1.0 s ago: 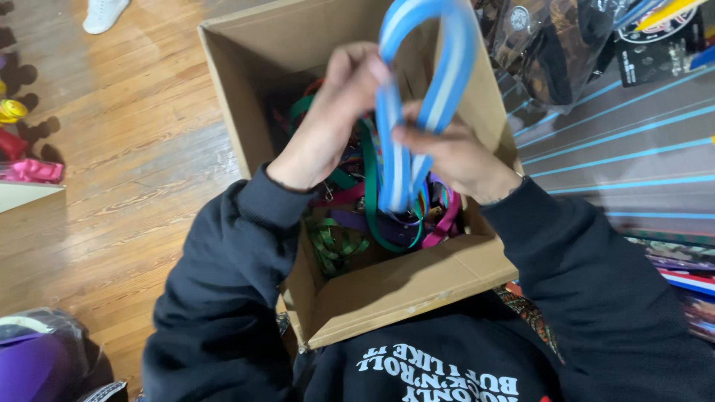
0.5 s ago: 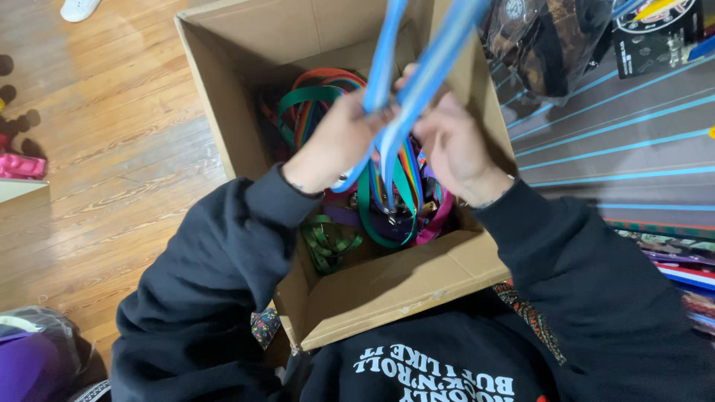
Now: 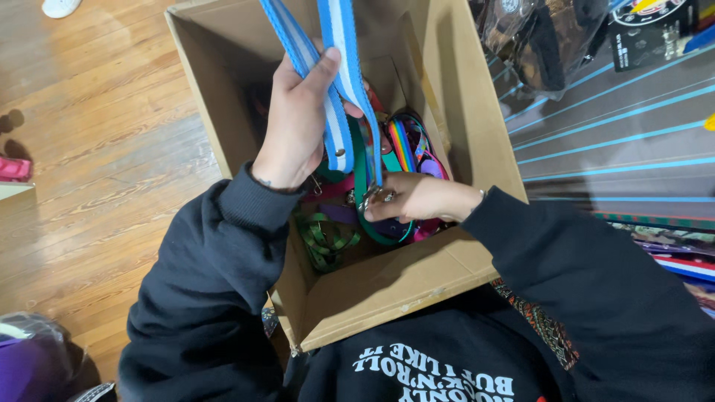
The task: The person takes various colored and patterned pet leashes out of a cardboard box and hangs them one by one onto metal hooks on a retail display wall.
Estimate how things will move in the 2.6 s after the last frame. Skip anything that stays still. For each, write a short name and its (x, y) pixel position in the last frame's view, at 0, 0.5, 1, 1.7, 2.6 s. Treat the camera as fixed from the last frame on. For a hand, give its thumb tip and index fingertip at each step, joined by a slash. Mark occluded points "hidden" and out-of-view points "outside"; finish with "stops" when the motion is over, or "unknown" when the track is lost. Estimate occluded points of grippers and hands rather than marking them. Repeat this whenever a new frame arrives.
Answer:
blue and white striped leash: (335, 84) (354, 92) (421, 133) (476, 197) outside
left hand: (336, 49)/(345, 57) (353, 69)/(344, 73) (414, 193)/(415, 156) (460, 253)/(460, 215) outside
right hand: (365, 219)/(369, 212) (419, 209)/(423, 197) (458, 217)/(460, 215) (542, 242)/(552, 228) outside

